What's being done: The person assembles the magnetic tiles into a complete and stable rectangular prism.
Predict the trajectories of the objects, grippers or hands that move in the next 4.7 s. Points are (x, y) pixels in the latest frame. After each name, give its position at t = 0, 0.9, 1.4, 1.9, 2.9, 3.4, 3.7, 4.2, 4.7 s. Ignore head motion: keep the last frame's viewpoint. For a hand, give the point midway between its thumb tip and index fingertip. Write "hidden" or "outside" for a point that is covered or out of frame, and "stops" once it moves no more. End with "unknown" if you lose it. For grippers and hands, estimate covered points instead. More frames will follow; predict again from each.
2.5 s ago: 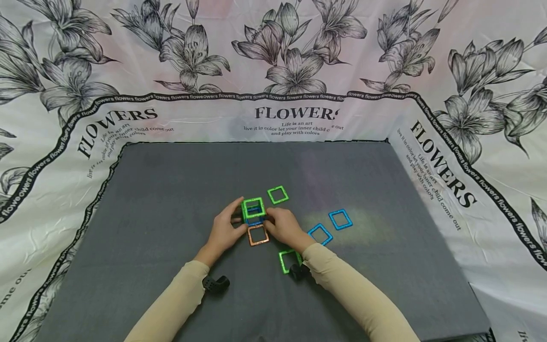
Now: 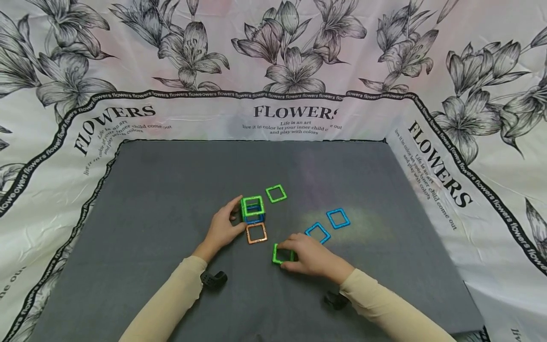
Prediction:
green square magnetic tile: (284, 254) (277, 230) (270, 228) stops
right hand: (282, 255) (280, 222) (274, 220) (274, 220) (273, 220) (274, 219) (273, 219) (273, 219) (278, 220)

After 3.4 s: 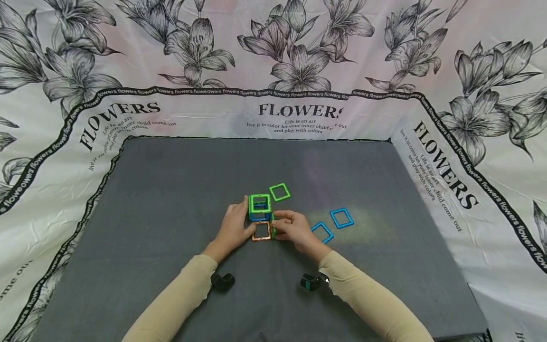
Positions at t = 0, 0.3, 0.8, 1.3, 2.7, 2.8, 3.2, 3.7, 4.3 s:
green, blue and orange magnetic tile assembly: (260, 217) (260, 216) (261, 216) (261, 217) (265, 230) (265, 229) (261, 221) stops
green square magnetic tile: (279, 192) (279, 192) (279, 192) (279, 192) (286, 194) (286, 193) (287, 185) (259, 190) (245, 222)
left hand: (256, 208) (256, 208) (256, 208) (248, 198) (291, 195) (293, 194) (295, 186) (268, 189) (253, 219)

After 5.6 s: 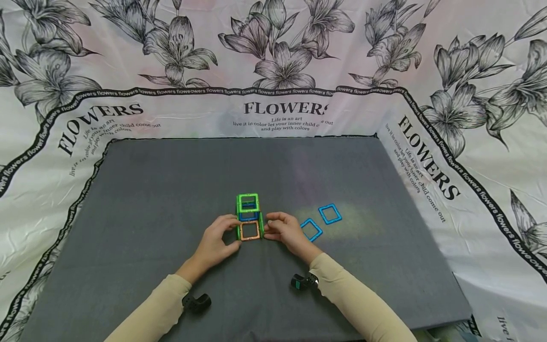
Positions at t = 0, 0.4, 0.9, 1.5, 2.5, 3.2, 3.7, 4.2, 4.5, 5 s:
right hand: (272, 219) (272, 219) (272, 219) (272, 219) (267, 223) (264, 209) (263, 209) (264, 215) stops

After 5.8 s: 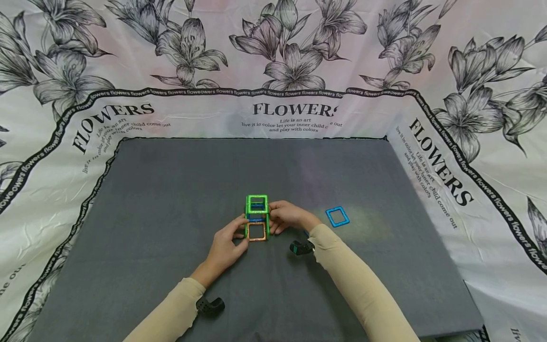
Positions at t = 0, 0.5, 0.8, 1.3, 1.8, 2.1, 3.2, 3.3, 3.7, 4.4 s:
left hand: (253, 228) (248, 216) (250, 207) (252, 210) (252, 211) (252, 211) (251, 211) (250, 211) (249, 216) (251, 224)
right hand: (272, 217) (272, 210) (269, 213) (268, 214) (269, 213) (268, 213) (275, 211) (283, 209) (330, 208) (336, 217)

